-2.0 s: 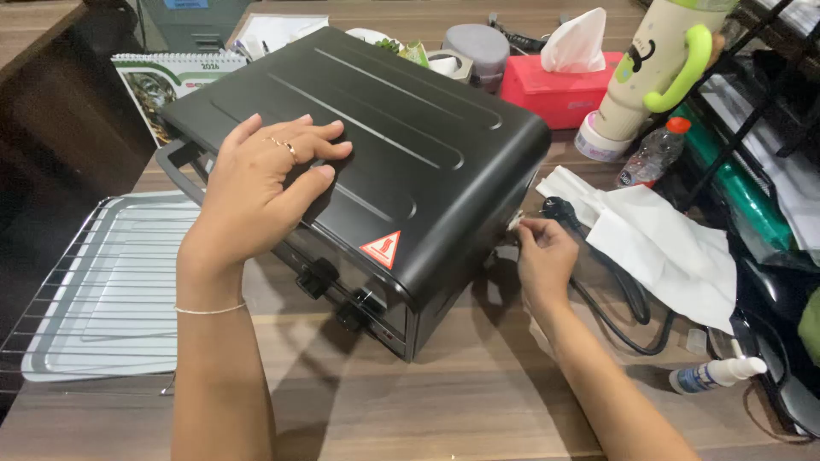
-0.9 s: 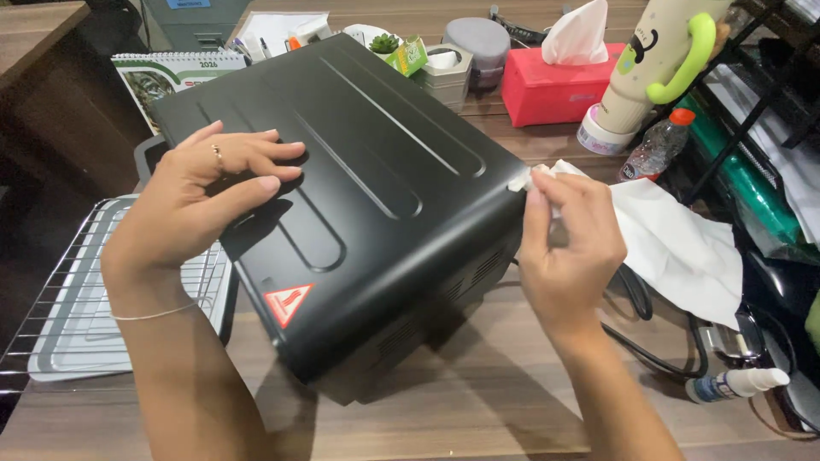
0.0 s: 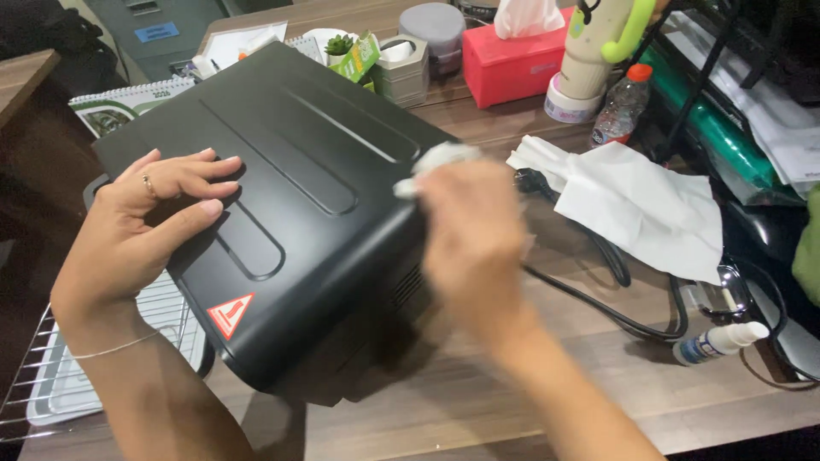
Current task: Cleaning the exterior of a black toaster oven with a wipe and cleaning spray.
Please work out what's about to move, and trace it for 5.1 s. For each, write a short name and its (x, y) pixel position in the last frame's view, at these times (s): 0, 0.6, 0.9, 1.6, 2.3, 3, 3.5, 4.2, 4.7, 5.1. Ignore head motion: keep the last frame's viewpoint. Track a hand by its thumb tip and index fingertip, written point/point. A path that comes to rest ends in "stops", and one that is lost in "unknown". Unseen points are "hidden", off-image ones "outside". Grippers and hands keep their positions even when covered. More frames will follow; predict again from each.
black toaster oven: (295, 218) (298, 219) (305, 217) (303, 214) (305, 210) (307, 206) (304, 206) (295, 200) stops
small crumpled white wipe: (429, 166) (441, 144) (386, 257) (475, 226) (470, 261) (373, 382) (472, 260) (348, 349) (411, 182) (315, 208)
left hand: (218, 211)/(225, 197) (220, 214)/(229, 198) (225, 212)/(232, 199) (227, 207)/(231, 197) (232, 203)/(236, 195) (242, 203)/(243, 192) (246, 201)/(245, 192) (243, 199)/(242, 195) stops
right hand: (435, 200)/(419, 181) (465, 164)/(446, 144) (375, 304)/(375, 288) (470, 239)/(472, 234) (469, 269)/(471, 269) (386, 377)/(387, 375) (481, 258)/(479, 256) (361, 362)/(340, 355) (430, 193)/(421, 185) (340, 224)/(319, 215)

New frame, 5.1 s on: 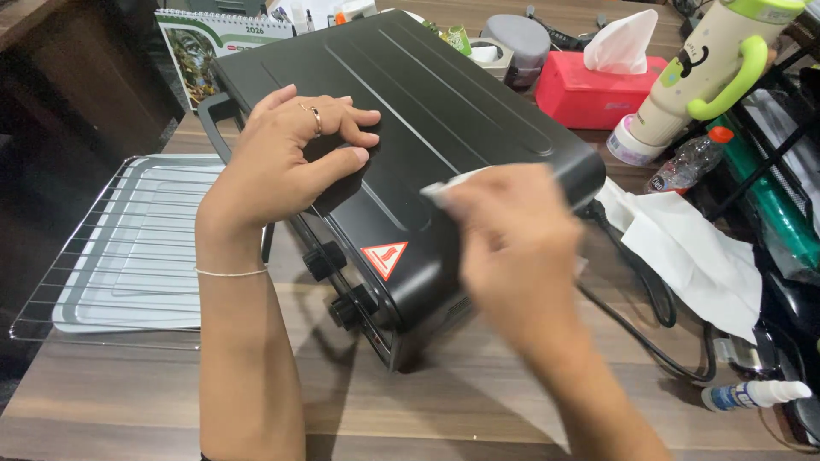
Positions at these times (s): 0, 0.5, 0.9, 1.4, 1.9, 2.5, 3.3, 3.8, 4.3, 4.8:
black toaster oven: (407, 173) (400, 173) (394, 174) (393, 171) (378, 173) (413, 177) (383, 187) (402, 184) (395, 179) (382, 182)
small crumpled white wipe: (448, 187) (486, 136) (373, 199) (358, 223) (268, 116) (300, 129) (287, 69) (340, 106) (408, 155) (305, 27)
left hand: (361, 157)/(355, 154) (356, 156)/(355, 152) (348, 150)/(346, 148) (335, 136)/(349, 118) (142, 29)/(172, 4) (220, 108)/(206, 57) (225, 83)/(202, 53) (238, 88)/(211, 57) (246, 89)/(232, 58) (259, 101)/(220, 45)
right hand: (467, 208)/(452, 194) (509, 137)/(502, 126) (426, 225)/(380, 204) (414, 254)/(359, 240) (301, 111)/(267, 115) (351, 137)/(305, 136) (310, 62)/(291, 65) (384, 111)/(348, 115) (456, 156)/(404, 151) (333, 21)/(308, 25)

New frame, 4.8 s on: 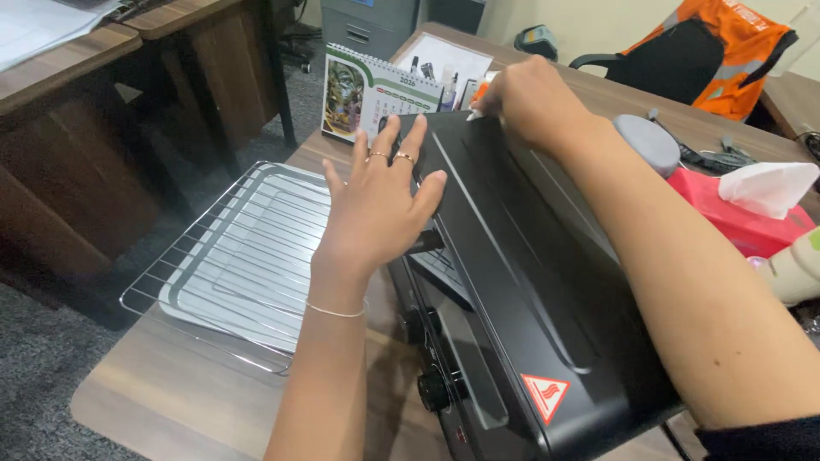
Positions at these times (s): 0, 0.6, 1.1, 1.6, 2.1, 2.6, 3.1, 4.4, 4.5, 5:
black toaster oven: (532, 288) (536, 290) (550, 289) (543, 291) (543, 287) (547, 290) (547, 291) (536, 293) (530, 293) (541, 286)
small crumpled white wipe: (478, 108) (612, 273) (559, 189) (527, 122) (702, 312) (585, 171) (548, 123) (514, 112) (515, 124) (616, 302)
left hand: (439, 178)/(417, 118) (440, 179)/(404, 131) (439, 184)/(419, 139) (439, 180)/(419, 136) (436, 180)/(415, 139) (438, 186)/(419, 144) (437, 180)/(417, 141) (458, 143)/(429, 119) (456, 141)/(428, 119) (451, 134)/(432, 115)
right hand: (506, 110)/(481, 107) (667, 304)/(614, 275) (599, 199)/(560, 185) (543, 114)/(527, 112) (755, 356)/(695, 317) (607, 170)/(592, 164) (574, 124)/(555, 121) (534, 120)/(513, 116) (541, 124)/(517, 121) (666, 347)/(612, 311)

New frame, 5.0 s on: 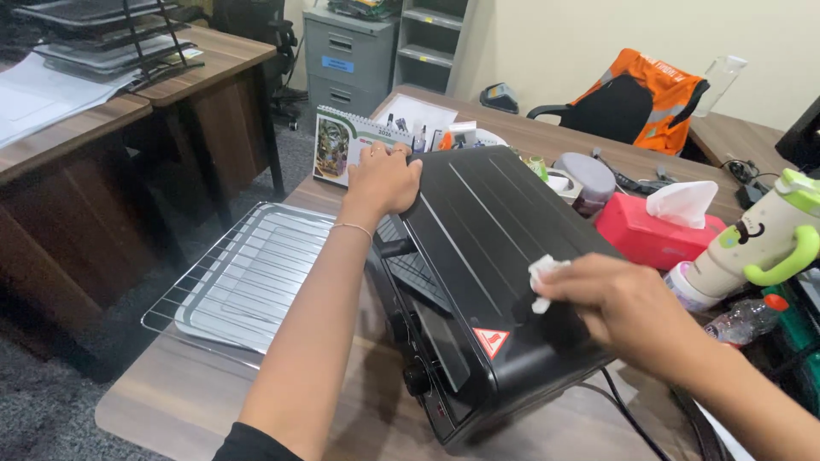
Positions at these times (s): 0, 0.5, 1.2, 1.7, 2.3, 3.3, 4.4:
black toaster oven: (500, 284) (499, 292) (506, 284) (504, 285) (493, 287) (518, 305) (514, 297)
small crumpled white wipe: (545, 279) (435, 188) (463, 253) (418, 222) (439, 187) (686, 321) (567, 399)
left hand: (418, 164)/(404, 151) (416, 157)/(408, 154) (383, 151)/(401, 158) (381, 152)/(404, 156) (382, 155)/(402, 159) (505, 229)/(501, 203) (503, 230)/(501, 199)
right hand: (584, 310)/(542, 286) (455, 188)/(435, 186) (502, 268)/(465, 261) (452, 224)/(418, 225) (464, 191)/(444, 191) (698, 337)/(699, 327) (578, 406)/(576, 396)

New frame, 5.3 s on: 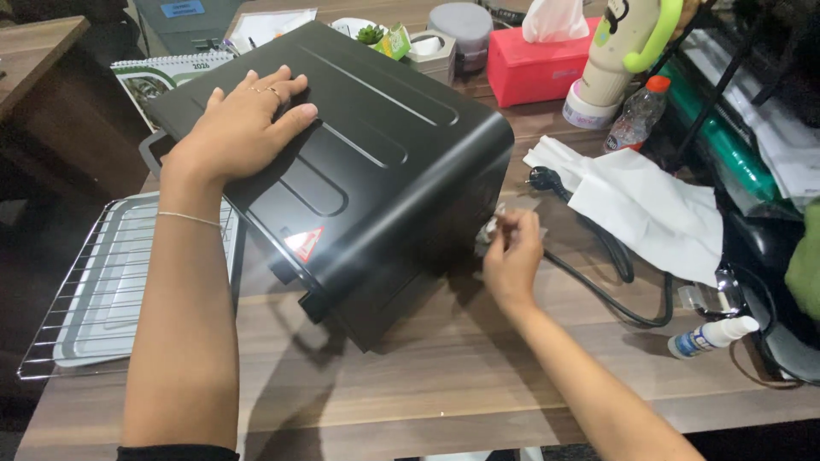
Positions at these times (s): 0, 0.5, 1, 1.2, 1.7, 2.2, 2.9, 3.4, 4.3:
small crumpled white wipe: (489, 230) (451, 270) (451, 275) (402, 323) (447, 142) (416, 84) (318, 43) (250, 55) (256, 71)
left hand: (308, 115)/(299, 80) (314, 112)/(304, 78) (241, 52)/(234, 61) (184, 75)/(188, 91) (144, 95)/(161, 95) (144, 111)/(128, 88) (162, 138)/(118, 90) (157, 143)/(121, 99) (144, 127)/(121, 99)
right hand: (497, 223)/(501, 217) (457, 264)/(462, 258) (453, 275)/(456, 266) (397, 335)/(400, 317) (461, 158)/(465, 135) (441, 79)/(428, 64) (333, 39)/(323, 33) (273, 40)/(251, 44) (276, 67)/(257, 55)

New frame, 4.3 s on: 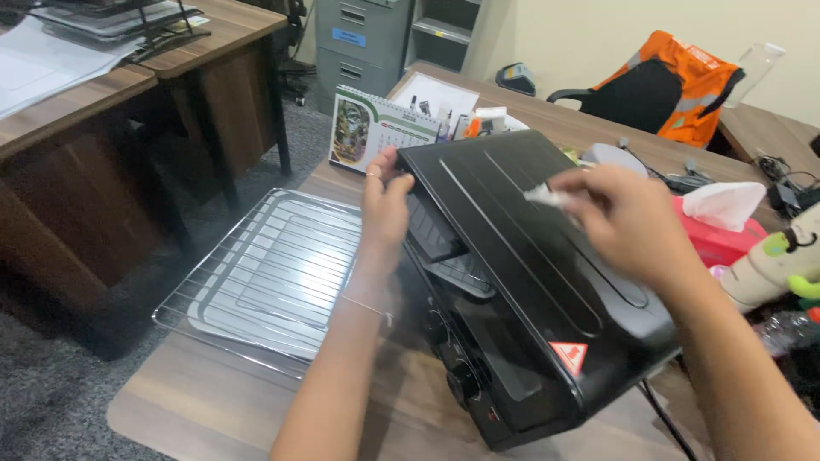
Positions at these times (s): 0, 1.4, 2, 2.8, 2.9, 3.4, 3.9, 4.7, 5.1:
black toaster oven: (532, 282) (635, 276) (607, 272) (599, 271) (600, 274) (624, 285) (648, 311) stops
small crumpled white wipe: (548, 196) (796, 343) (679, 259) (689, 270) (691, 271) (745, 261) (652, 284) (470, 272) (462, 282)
left hand: (406, 179)/(396, 149) (507, 246)/(485, 241) (483, 215)/(494, 192) (490, 138)/(511, 149) (495, 137)/(515, 152) (490, 193)/(501, 186) (500, 278)/(493, 235) (467, 271)/(454, 267) (463, 275)/(446, 265)
right hand: (571, 203)/(557, 186) (808, 364)/(793, 330) (689, 279)/(697, 264) (718, 282)/(706, 264) (719, 282)/(707, 264) (773, 275)/(763, 258) (691, 294)/(664, 273) outside outside

